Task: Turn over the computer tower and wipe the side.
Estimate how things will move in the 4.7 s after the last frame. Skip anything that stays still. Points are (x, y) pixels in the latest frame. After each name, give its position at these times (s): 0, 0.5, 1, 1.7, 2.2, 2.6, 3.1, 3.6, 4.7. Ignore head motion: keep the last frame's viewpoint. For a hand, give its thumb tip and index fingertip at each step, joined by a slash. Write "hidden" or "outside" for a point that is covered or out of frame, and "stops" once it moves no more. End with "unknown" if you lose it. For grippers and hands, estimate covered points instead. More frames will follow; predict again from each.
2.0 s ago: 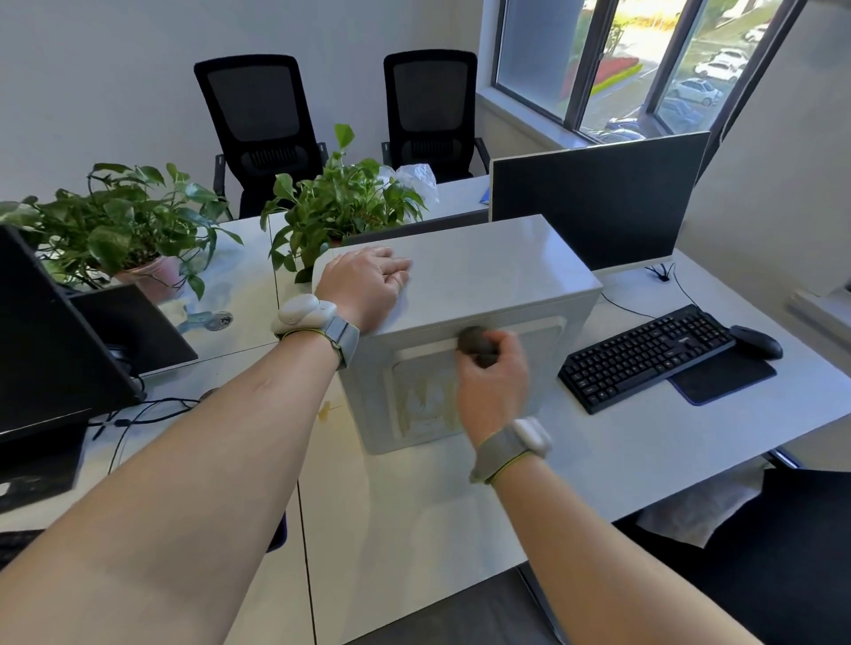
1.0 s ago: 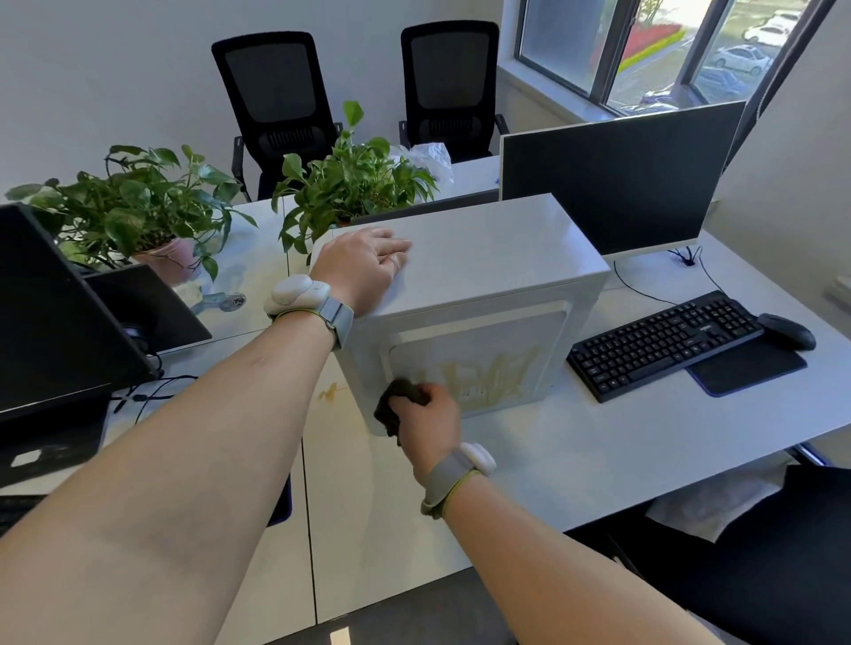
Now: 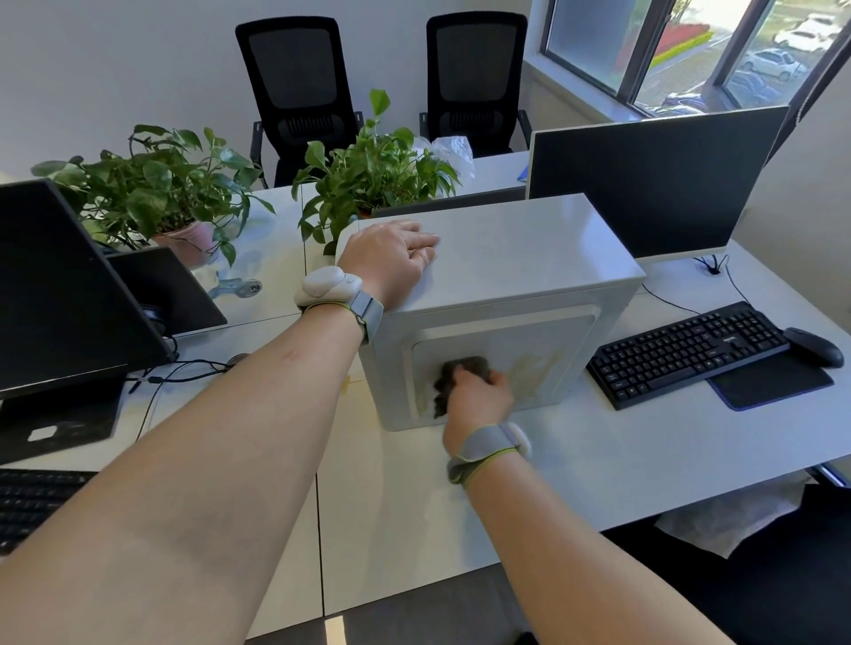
dark gray cleaning cloth: (459, 380) (518, 375) (408, 396) (588, 360) (524, 373) (542, 390) (572, 375) (467, 400) (479, 380)
left hand: (430, 245)/(438, 237) (430, 245)/(438, 236) (429, 246)/(437, 237) (478, 239)/(449, 225) (494, 258)/(464, 231) stops
right hand: (457, 370)/(466, 369) (520, 366)/(528, 370) (408, 384)/(414, 383) (583, 355)/(601, 350) (522, 364)/(535, 357) (536, 383)/(551, 375) (567, 371)/(578, 363) (468, 396)/(473, 381) (470, 380)/(488, 371)

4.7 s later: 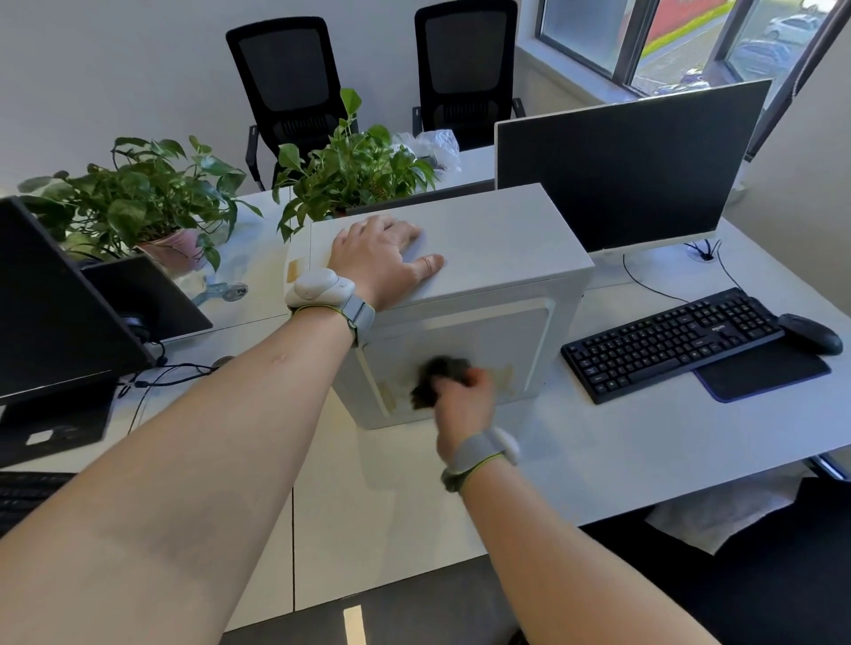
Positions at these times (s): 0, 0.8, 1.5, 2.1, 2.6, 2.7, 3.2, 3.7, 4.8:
dark gray cleaning cloth: (437, 379) (373, 454) (392, 429) (401, 449) (384, 412) (375, 400) (419, 445) (391, 391) (415, 407)
right hand: (427, 379)/(447, 369) (374, 441)/(384, 445) (390, 416)/(405, 421) (408, 438)/(416, 428) (392, 410)/(403, 417) (383, 402)/(369, 390) (428, 447)/(415, 438) (398, 385)/(403, 376) (411, 417)/(422, 411)

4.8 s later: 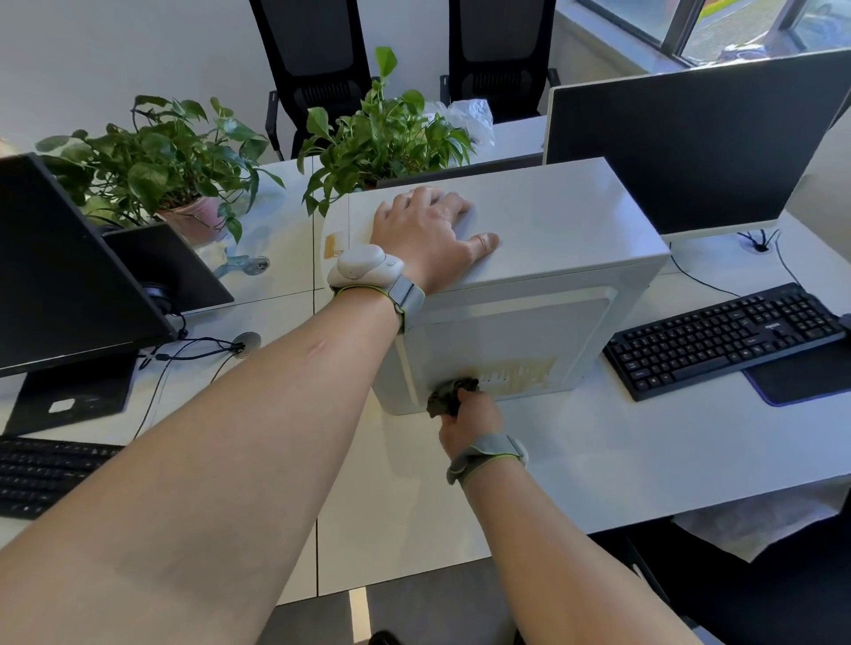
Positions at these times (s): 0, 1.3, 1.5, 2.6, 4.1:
dark gray cleaning cloth: (449, 396) (496, 403) (564, 360) (470, 388) (464, 425)
right hand: (445, 406)/(455, 400) (502, 392)/(510, 391) (568, 357)/(588, 350) (472, 380)/(479, 371) (465, 396)/(452, 422)

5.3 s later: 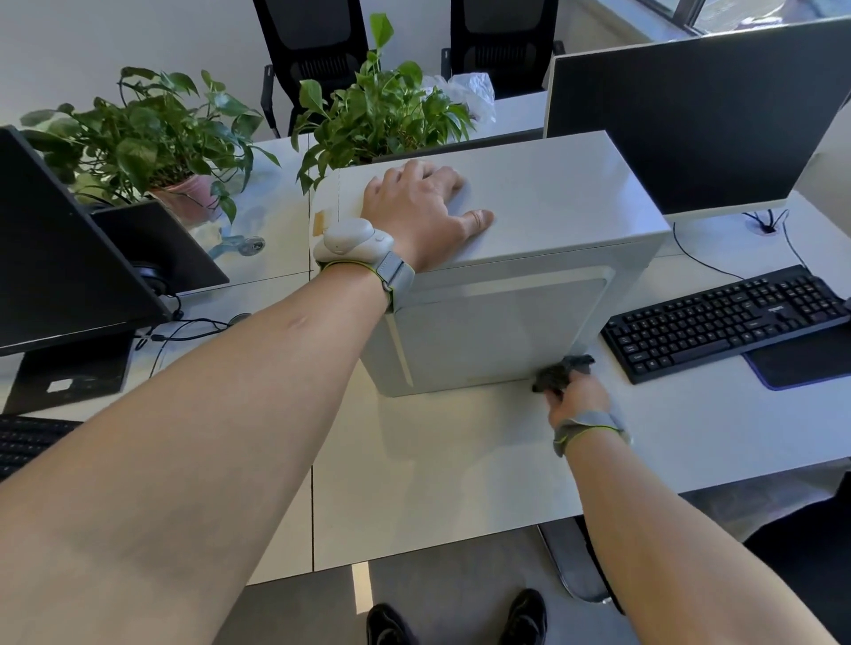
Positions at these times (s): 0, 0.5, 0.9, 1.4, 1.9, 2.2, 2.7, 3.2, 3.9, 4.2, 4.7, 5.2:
white computer tower: (485, 261) (490, 258) (482, 257) (484, 257) (495, 259) (495, 256) (489, 250) (472, 262) (456, 273) (466, 270) (478, 264) (481, 259)
dark gray cleaning cloth: (560, 375) (383, 388) (472, 376) (582, 362) (578, 370) (558, 377) (432, 394) (369, 381) (499, 287) (624, 266) (534, 190) (319, 196)
left hand: (489, 208)/(462, 180) (485, 210)/(459, 183) (487, 209)/(458, 181) (486, 209)/(460, 181) (501, 207)/(460, 182) (507, 220)/(459, 183) (500, 224)/(460, 185) (480, 185)/(465, 194) (469, 226)/(467, 189) (473, 228)/(468, 191) (416, 177)/(424, 151) (298, 158)/(325, 153)
right hand: (559, 365)/(570, 380) (379, 398)/(380, 390) unknown

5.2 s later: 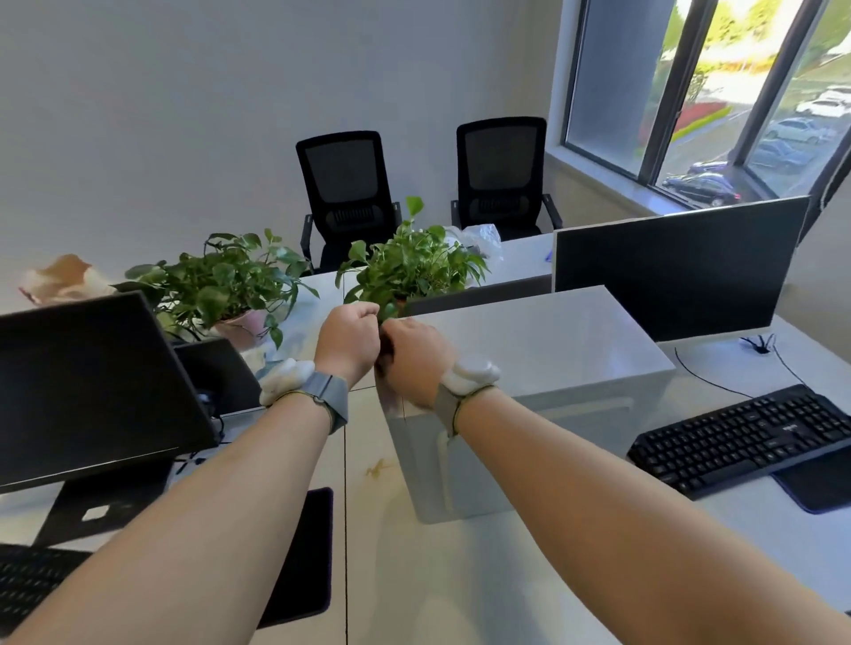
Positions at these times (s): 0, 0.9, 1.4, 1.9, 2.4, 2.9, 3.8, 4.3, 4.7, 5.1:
white computer tower: (519, 395) (513, 402) (504, 426) (484, 432) (479, 431) (482, 425) (492, 411) (503, 406) (495, 413) (493, 414)
dark gray cleaning cloth: (384, 346) (553, 385) (597, 318) (475, 313) (520, 387) (539, 387) (523, 342) (439, 441) (386, 444) (380, 457)
left hand: (370, 318)/(389, 311) (461, 338)/(439, 340) (470, 380)/(451, 389) (517, 415)/(505, 435) (448, 348)/(432, 310) (455, 353)/(432, 319) (429, 349)/(420, 338) (414, 353)/(421, 332) (412, 355)/(420, 335) (412, 350)/(420, 328)
right hand: (385, 365)/(386, 351) (531, 376)/(572, 392) (571, 348)/(587, 333) (486, 322)/(484, 313) (520, 404)/(523, 393) (541, 412)/(542, 384) (516, 356)/(514, 320) (432, 459)/(434, 420) (393, 455)/(390, 441) (392, 461)/(381, 449)

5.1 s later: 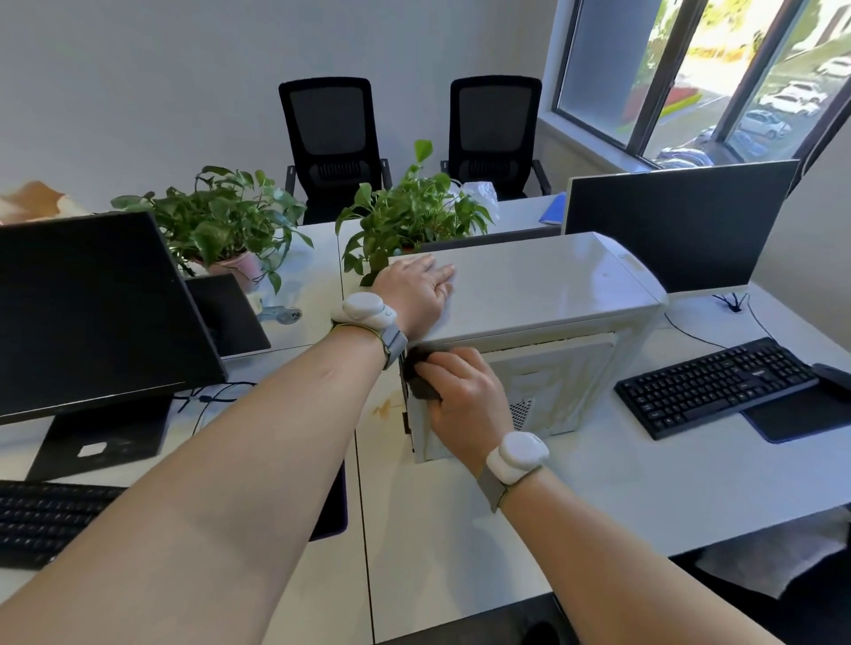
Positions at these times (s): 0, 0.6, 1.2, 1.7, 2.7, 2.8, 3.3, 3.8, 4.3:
dark gray cleaning cloth: (420, 374) (456, 361) (479, 364) (507, 358) (558, 361) (604, 339) (611, 335) (574, 334) (538, 330)
left hand: (443, 279)/(449, 260) (444, 279)/(450, 260) (442, 282)/(446, 266) (468, 289)/(442, 282) (478, 284)/(445, 264) (478, 283)/(458, 255) stops
right hand: (431, 377)/(421, 367) (461, 378)/(457, 353) (469, 372)/(480, 348) (493, 364)/(503, 343) (560, 352)/(558, 338) (594, 339)/(598, 324) (600, 328)/(614, 325) (567, 344)/(572, 326) (546, 352)/(535, 323)

